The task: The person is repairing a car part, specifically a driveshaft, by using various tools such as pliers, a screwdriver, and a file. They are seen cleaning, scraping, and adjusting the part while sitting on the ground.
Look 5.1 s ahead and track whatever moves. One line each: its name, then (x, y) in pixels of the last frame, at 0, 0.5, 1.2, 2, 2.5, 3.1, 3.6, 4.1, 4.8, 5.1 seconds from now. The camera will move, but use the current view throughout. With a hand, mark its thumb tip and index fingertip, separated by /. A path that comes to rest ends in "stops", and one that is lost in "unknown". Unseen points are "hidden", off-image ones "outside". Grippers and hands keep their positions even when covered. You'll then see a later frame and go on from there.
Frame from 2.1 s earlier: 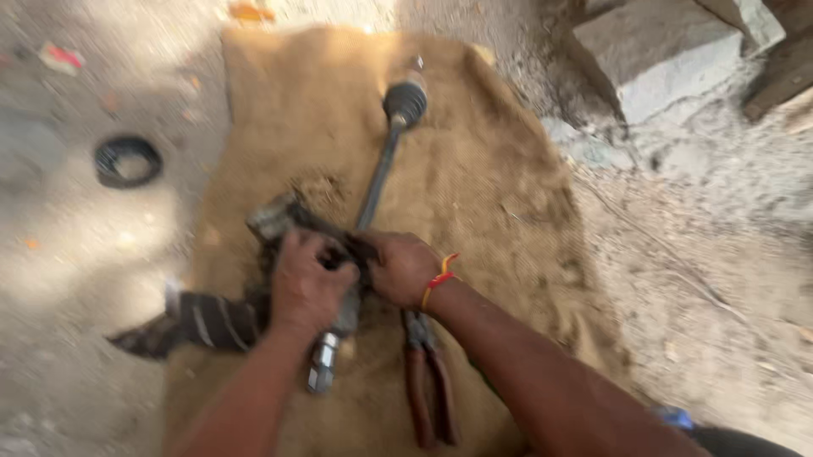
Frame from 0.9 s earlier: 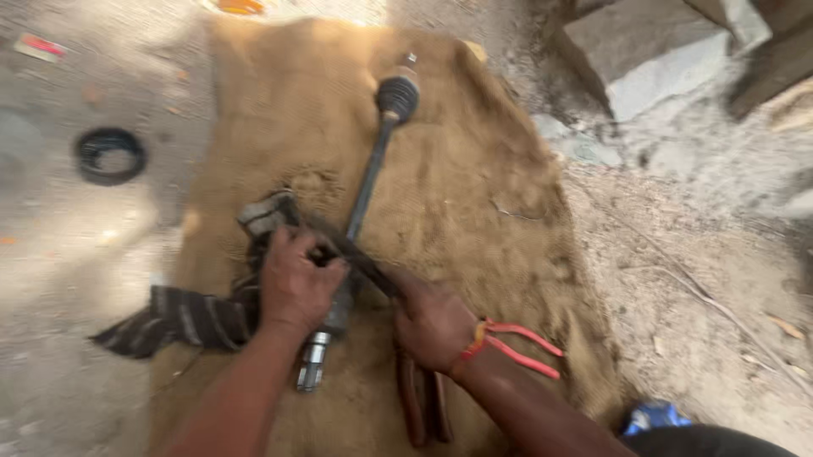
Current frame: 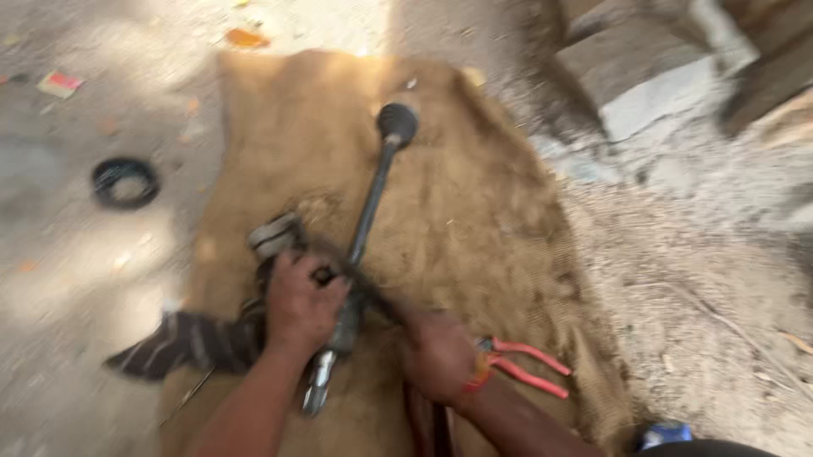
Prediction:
flat metal blade: (356, 279) (374, 287) (353, 265) (357, 273) (354, 267) (359, 259) (362, 258) (370, 279) (348, 242) (377, 283)
black rubber CV boot: (324, 275) (331, 268) (329, 270) (327, 269) (329, 269) (338, 269) (338, 261) (336, 264) (332, 260) (339, 250)
left hand: (347, 273)/(329, 257) (346, 270)/(327, 253) (338, 273)/(329, 260) (318, 271)/(300, 252) (323, 268)/(306, 253) (356, 275)/(350, 256) (357, 266)/(345, 251) (353, 267)/(342, 257) (350, 261)/(335, 256) (353, 260)/(334, 250)
right hand: (398, 318)/(382, 279) (404, 325)/(392, 291) (374, 293)/(362, 263) (399, 325)/(387, 288) (374, 293)/(369, 269) (378, 293)/(376, 267) (394, 308)/(384, 268) (395, 329)/(390, 281) (373, 296)/(374, 252) (390, 356)/(400, 307)

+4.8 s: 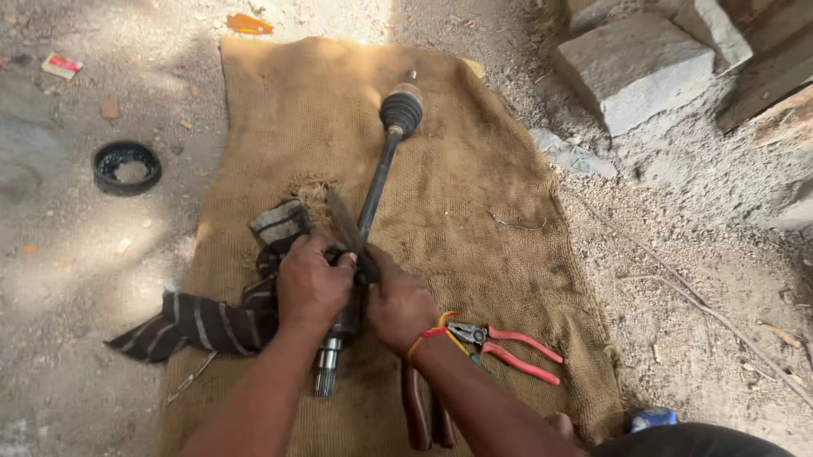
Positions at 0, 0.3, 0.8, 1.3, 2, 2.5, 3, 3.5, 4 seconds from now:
flat metal blade: (353, 237) (380, 278) (377, 289) (376, 290) (349, 231) (379, 275) (372, 272) (364, 260) (367, 260)
black rubber CV boot: (337, 255) (344, 246) (343, 254) (341, 247) (345, 268) (353, 260) stops
right hand: (377, 290)/(377, 248) (393, 349)/(403, 301) (383, 353)/(396, 301) (385, 371)/(397, 323) (379, 279)/(373, 243) (388, 348)/(397, 298) (390, 349)/(391, 295) (383, 354)/(380, 277) (389, 353)/(388, 279)

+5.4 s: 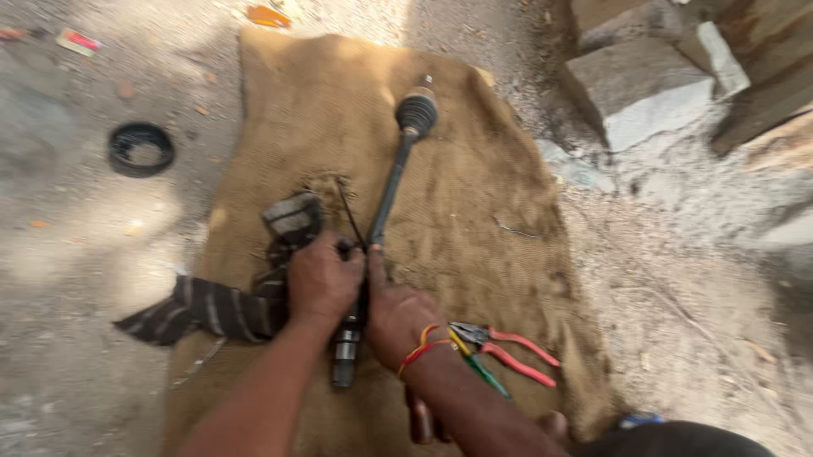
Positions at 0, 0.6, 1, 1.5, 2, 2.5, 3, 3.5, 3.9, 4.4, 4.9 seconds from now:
flat metal blade: (353, 222) (376, 258) (382, 248) (368, 263) (363, 243) (377, 262) (376, 244) (383, 251) (400, 272) (445, 272) (445, 272)
left hand: (357, 253)/(341, 248) (353, 242)/(337, 239) (358, 256)/(350, 244) (355, 253)/(345, 250) (363, 258)/(351, 251) (367, 264)/(353, 254) (366, 274)/(357, 257) (364, 269)/(351, 254) (361, 264)/(350, 245) (364, 260)/(354, 251) (365, 254)/(351, 247)
right hand: (380, 308)/(384, 246) (409, 324)/(410, 272) (414, 337)/(417, 284) (409, 362)/(403, 297) (397, 350)/(398, 275) (434, 348)/(422, 281) (421, 329)/(412, 272) (396, 348)/(397, 303) (413, 325)/(411, 291) (377, 255)/(394, 252) (383, 250)/(384, 255)

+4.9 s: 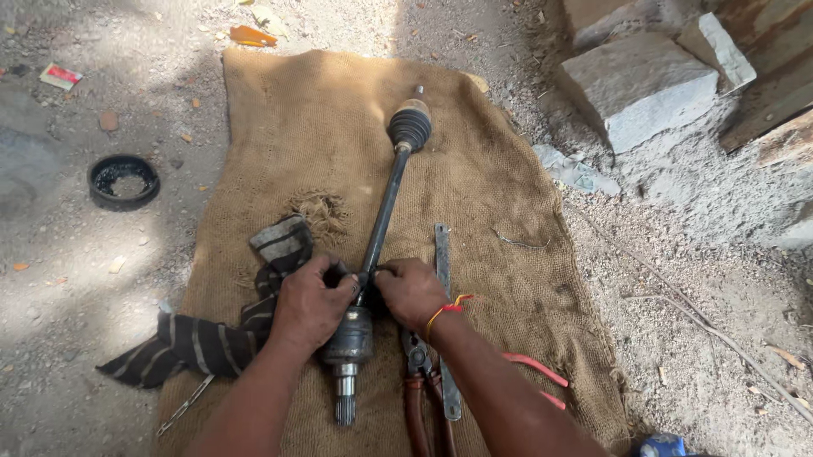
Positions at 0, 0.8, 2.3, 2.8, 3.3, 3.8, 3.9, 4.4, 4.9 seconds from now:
steel driveshaft: (376, 239) (376, 239) (416, 238) (380, 235) stops
black rubber CV boot: (349, 279) (364, 275) (361, 276) (323, 211) (100, 164) stops
dark striped rag: (245, 339) (245, 339) (245, 339) (245, 339) (245, 339) (245, 339) (252, 310) (281, 253) (434, 303)
left hand: (357, 283)/(343, 276) (351, 254)/(353, 256) (351, 248)/(339, 249) (294, 194)/(313, 197) (73, 174)/(77, 171) (264, 231)/(226, 237) (279, 310)/(244, 291) (249, 215)/(283, 228) (411, 288)/(409, 259)
right hand: (377, 277)/(379, 281) (379, 273)/(374, 268) (414, 210)/(402, 227) (421, 248)/(426, 232) (524, 304)/(522, 283) (506, 310)/(492, 267) (518, 289)/(499, 243) (621, 228)/(496, 235) (457, 266)/(431, 258)

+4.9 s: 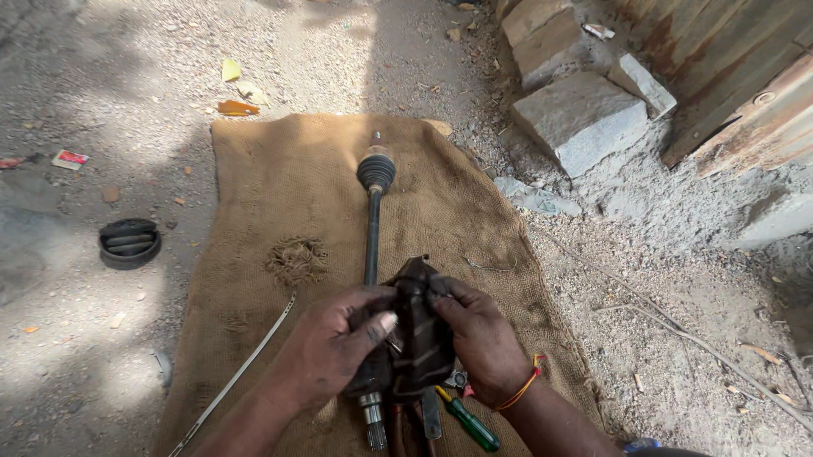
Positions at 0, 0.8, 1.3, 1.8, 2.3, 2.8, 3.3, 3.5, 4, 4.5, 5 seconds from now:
dark striped rag: (417, 333) (379, 356) (399, 371) (369, 355) (339, 358) (295, 335) (267, 288) (380, 321) (384, 384) (368, 363) (333, 329)
left hand: (390, 320)/(391, 294) (331, 297)/(364, 305) (404, 312)/(438, 334) (387, 330)/(417, 342) (369, 321)/(400, 329) (306, 306)/(322, 310) (271, 272)/(302, 258) (464, 372)/(419, 289) (382, 321)/(395, 317) (347, 287)/(365, 311) (295, 281)/(389, 287)
right hand: (432, 297)/(412, 292) (361, 434)/(341, 374) (533, 236)/(476, 236) (445, 288)/(433, 246) (424, 302)/(406, 246) (456, 304)/(347, 287) (470, 273)/(370, 281) (460, 271)/(369, 276) (409, 310)/(345, 321) (365, 352)/(328, 377) (342, 358)/(355, 279)

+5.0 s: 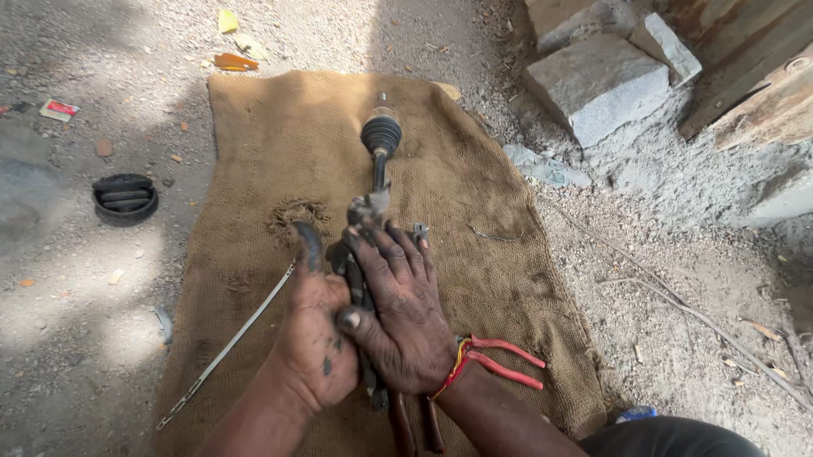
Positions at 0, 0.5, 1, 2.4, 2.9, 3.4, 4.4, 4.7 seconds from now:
steel driveshaft: (379, 184) (379, 184) (379, 184) (379, 184) (379, 184) (377, 242) (362, 173) (345, 169)
dark striped rag: (360, 260) (407, 306) (427, 265) (373, 337) (476, 230) (378, 217) (378, 154) (342, 204)
left hand: (291, 237)/(392, 247) (373, 289)/(426, 272) (369, 255)/(376, 254) (404, 305)/(370, 197) (143, 141)/(138, 87) (125, 119)/(131, 98) (188, 148)/(190, 138) (178, 166)/(210, 108)
right hand: (341, 319)/(356, 238) (418, 250)/(403, 272) (474, 217)/(416, 215) (378, 307)/(322, 299) (510, 194)/(482, 192) (373, 183)/(374, 193) (390, 73)/(391, 105) (316, 137)/(338, 147)

